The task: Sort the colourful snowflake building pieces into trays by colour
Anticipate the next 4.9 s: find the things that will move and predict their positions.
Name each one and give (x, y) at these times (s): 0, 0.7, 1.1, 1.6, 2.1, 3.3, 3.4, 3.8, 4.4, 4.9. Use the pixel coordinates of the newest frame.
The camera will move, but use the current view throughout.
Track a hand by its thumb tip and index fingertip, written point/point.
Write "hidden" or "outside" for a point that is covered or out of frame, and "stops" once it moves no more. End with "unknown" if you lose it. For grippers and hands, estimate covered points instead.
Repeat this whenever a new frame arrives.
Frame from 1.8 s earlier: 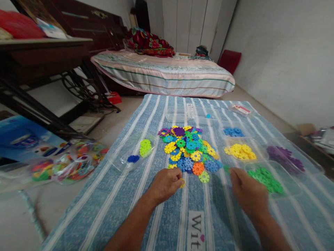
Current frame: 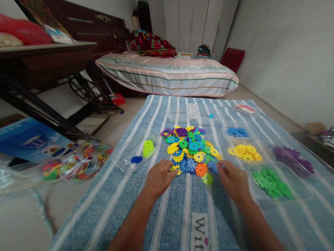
yellow snowflake piece: (176, 169) (175, 167) (176, 170) (183, 171) hidden hidden hidden hidden hidden hidden
lime green snowflake piece: (207, 178) (209, 175) (210, 178) (209, 181) (210, 181) (162, 155) (147, 149) hidden hidden hidden
orange snowflake piece: (201, 169) (201, 169) (201, 169) (201, 169) (201, 169) (201, 169) (201, 169) (201, 169) (201, 180) (199, 177)
left hand: (176, 171)/(173, 171) (176, 171)/(173, 172) (177, 170)/(173, 173) (181, 170)/(178, 171) (228, 149)/(230, 140) (159, 158)/(160, 159) (146, 150)/(146, 148) (136, 146)/(138, 144) (181, 153)/(181, 157) (171, 154)/(174, 158)
right hand: (219, 165)/(217, 165) (205, 178)/(205, 170) (208, 181)/(209, 174) (207, 185)/(208, 180) (206, 185)/(207, 178) (207, 185)/(209, 193) (206, 186)/(208, 193) (206, 187)/(207, 192) (202, 184)/(201, 175) (201, 174)/(205, 182)

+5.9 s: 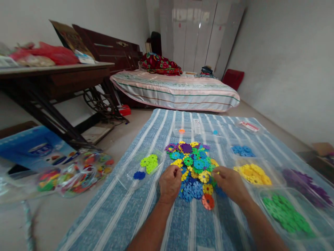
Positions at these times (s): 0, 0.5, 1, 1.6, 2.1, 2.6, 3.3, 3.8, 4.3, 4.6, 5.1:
orange snowflake piece: (208, 202) (208, 207) (192, 122) (187, 130) stops
right hand: (213, 173)/(212, 178) (210, 206)/(212, 207) (197, 125)/(198, 126) (218, 177)/(215, 175) (214, 180)/(213, 175) (214, 182)/(214, 177) (214, 183)/(214, 184) (216, 183)/(214, 179) (204, 182)/(203, 174) (222, 178)/(218, 175) (222, 180)/(222, 175)

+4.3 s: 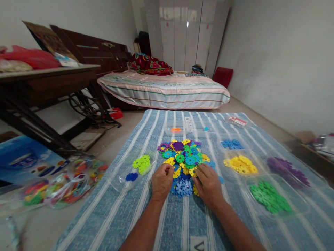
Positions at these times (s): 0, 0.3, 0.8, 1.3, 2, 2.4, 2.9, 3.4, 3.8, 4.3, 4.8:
blue snowflake piece: hidden (197, 176) (197, 176) (196, 175) (219, 141) hidden hidden hidden hidden hidden hidden
yellow snowflake piece: hidden hidden hidden hidden (195, 175) (195, 175) (195, 175) (205, 166) (227, 158) hidden hidden
right hand: (195, 178)/(194, 171) (211, 172)/(207, 169) (212, 174)/(211, 170) (198, 180)/(196, 174) (224, 145)/(221, 144) (204, 173)/(203, 170) (198, 191)/(197, 185) (207, 169)/(205, 173) (222, 153)/(222, 155) (210, 192)/(211, 185) (214, 187)/(212, 190)

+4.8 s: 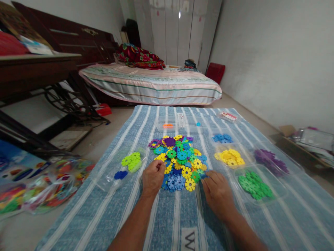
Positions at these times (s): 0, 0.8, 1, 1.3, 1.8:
green snowflake piece: (196, 176) (196, 176) (196, 176) (198, 176) (250, 179)
right hand: (205, 181)/(203, 184) (197, 178)/(197, 173) (197, 179)/(196, 174) (202, 177)/(200, 178) (239, 172)/(240, 170)

